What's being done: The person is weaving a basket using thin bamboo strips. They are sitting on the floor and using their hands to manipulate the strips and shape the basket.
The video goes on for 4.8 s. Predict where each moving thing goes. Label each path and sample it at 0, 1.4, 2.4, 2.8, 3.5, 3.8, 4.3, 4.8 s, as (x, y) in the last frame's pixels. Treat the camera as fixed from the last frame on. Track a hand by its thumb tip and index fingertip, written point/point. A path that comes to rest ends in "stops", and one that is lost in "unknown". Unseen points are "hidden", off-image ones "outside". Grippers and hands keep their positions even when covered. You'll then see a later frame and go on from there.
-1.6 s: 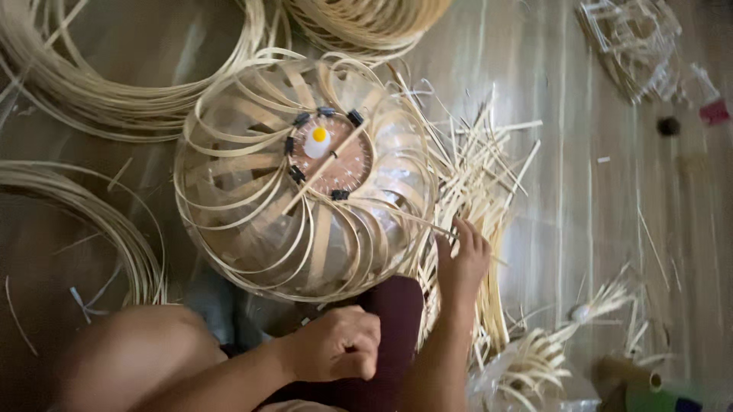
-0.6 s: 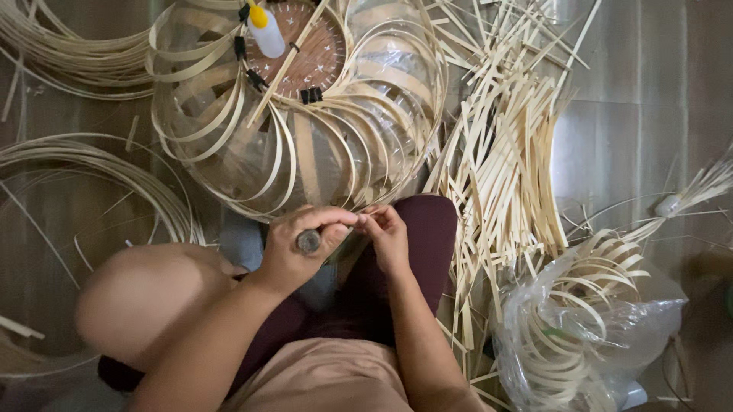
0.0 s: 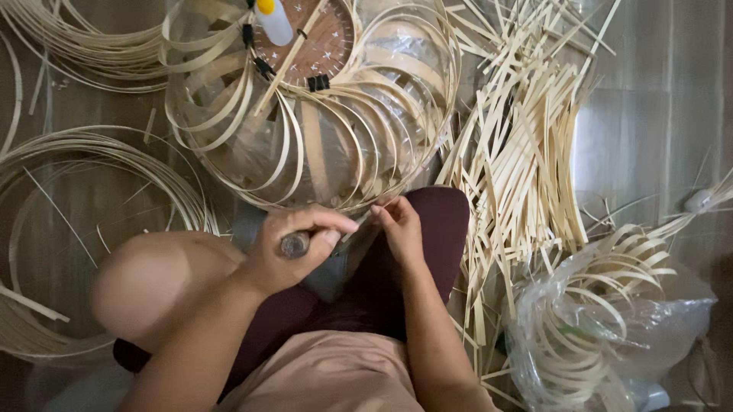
knife with dark round handle: (298, 245) (313, 245) (343, 232) (316, 231) (348, 218) (424, 199) (427, 191) (410, 194)
left hand: (334, 233)/(350, 225) (345, 236)/(364, 236) (371, 215)/(382, 216) (336, 202)/(343, 195) (381, 201)/(389, 190) (413, 232)/(412, 178) (353, 239)/(363, 207) (345, 239)/(358, 215)
right hand: (376, 208)/(379, 204) (380, 205)/(383, 203) (376, 207)/(378, 205) (374, 206)/(376, 203) (392, 204)/(399, 201) (388, 200)/(387, 196) (405, 190)/(407, 180) (388, 200)/(389, 199)

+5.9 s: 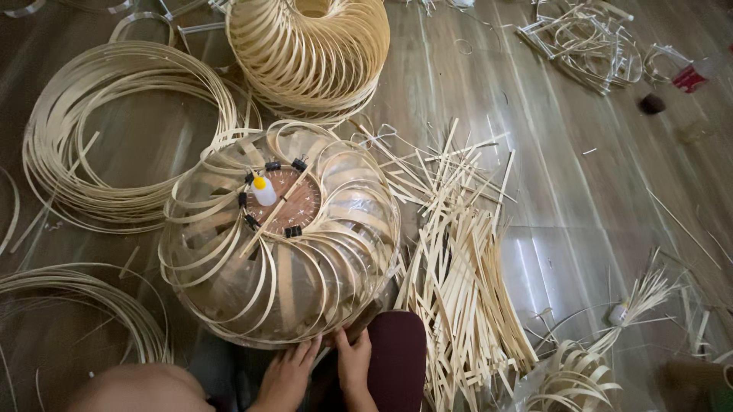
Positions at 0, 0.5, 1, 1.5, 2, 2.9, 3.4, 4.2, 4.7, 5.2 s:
round bamboo basket frame on mold: (281, 235) (287, 229) (285, 221) (288, 218) (292, 218) (285, 218) (288, 220) (287, 219) (285, 218) (294, 222)
knife with dark round handle: (359, 326) (356, 321) (348, 324) (358, 323) (337, 325) (363, 318) (361, 317) (361, 324) (374, 310) hidden
left hand: (306, 365)/(316, 332) (303, 369)/(305, 330) (294, 366)/(304, 332) (294, 364)/(301, 327) (289, 361)/(298, 327) (299, 351)/(309, 324) (298, 351)/(309, 328) (298, 353)/(318, 326) (294, 359)/(323, 328) (290, 377)/(296, 335)
right hand: (339, 325)/(342, 321) (333, 324)/(336, 322) (331, 328)/(337, 316) (338, 320)/(341, 316) (325, 325)/(330, 322) (344, 314)/(348, 311) (342, 313)/(342, 313) (342, 319)/(343, 320) (363, 303)/(362, 300) (383, 287)/(381, 286)

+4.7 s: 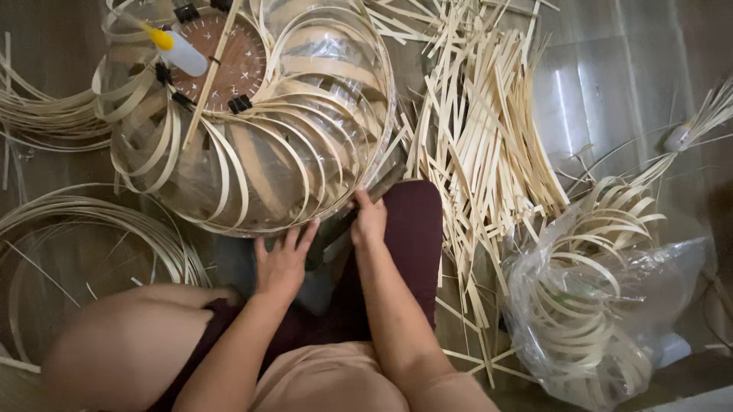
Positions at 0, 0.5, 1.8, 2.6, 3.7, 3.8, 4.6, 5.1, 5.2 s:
round bamboo basket frame on mold: (246, 105) (259, 108) (250, 135) (222, 170) (222, 167) (213, 164) (218, 165) (207, 167) (205, 163)
left hand: (293, 253)/(314, 219) (293, 269)/(287, 231) (222, 251)/(198, 237) (274, 219)/(252, 185) (272, 206)/(247, 172) (272, 206)/(249, 171) (283, 207)/(266, 175) (281, 206)/(258, 170) (278, 203)/(256, 170)
right hand: (359, 186)/(359, 184) (380, 166)/(378, 166) (363, 194)/(360, 197) (482, 189)/(475, 194) (273, 165)/(275, 157) (265, 164)/(266, 154) (228, 145)/(235, 137) (218, 136)/(219, 123) (230, 134)/(231, 124)

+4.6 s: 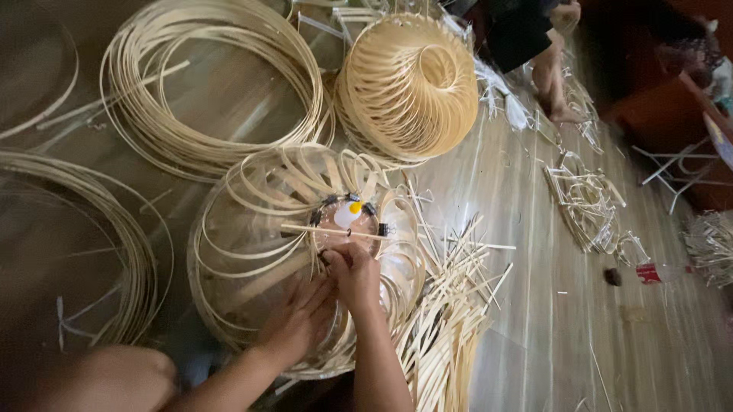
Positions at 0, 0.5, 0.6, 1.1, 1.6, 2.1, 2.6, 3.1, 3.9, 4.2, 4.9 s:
white glue bottle with yellow cap: (348, 214) (348, 214) (348, 214) (348, 214) (348, 214) (348, 214) (348, 214) (348, 214) (348, 214) (357, 215) (350, 315)
left hand: (327, 322)/(336, 291) (324, 319)/(333, 283) (326, 317)/(334, 283) (327, 313)/(336, 280) (328, 315)/(337, 280) (328, 313)/(339, 277) (317, 319)/(320, 282) (305, 316)/(288, 275) (315, 314)/(298, 268) (318, 310)/(297, 268) (318, 305)/(297, 259)
right hand: (331, 254)/(335, 250) (339, 248)/(344, 241) (343, 251)/(347, 245) (334, 252)/(337, 245) (334, 254)/(339, 245) (374, 279)/(377, 268) (411, 315)/(415, 306) (388, 322)/(378, 313) (386, 259)/(414, 240) (356, 219)/(375, 199) (346, 325)/(355, 307)

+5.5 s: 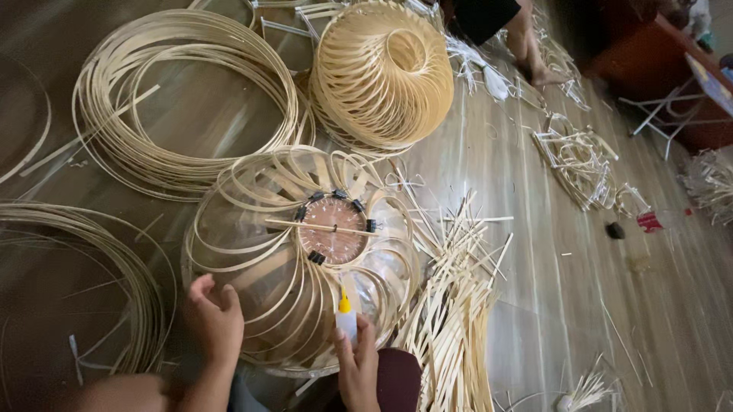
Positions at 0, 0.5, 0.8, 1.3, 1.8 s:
round bamboo basket frame on mold: (301, 259) (306, 257) (329, 243) stops
white glue bottle with yellow cap: (346, 320) (376, 307) (368, 320) (372, 295) (366, 285)
left hand: (228, 286)/(209, 278) (257, 306)/(237, 293) (312, 353)/(304, 315) (320, 372)/(311, 320) (318, 371)/(309, 320)
right hand: (341, 330)/(347, 317) (373, 319)/(383, 305) (367, 330)/(379, 318) (367, 303)/(391, 297) (364, 291)/(385, 285)

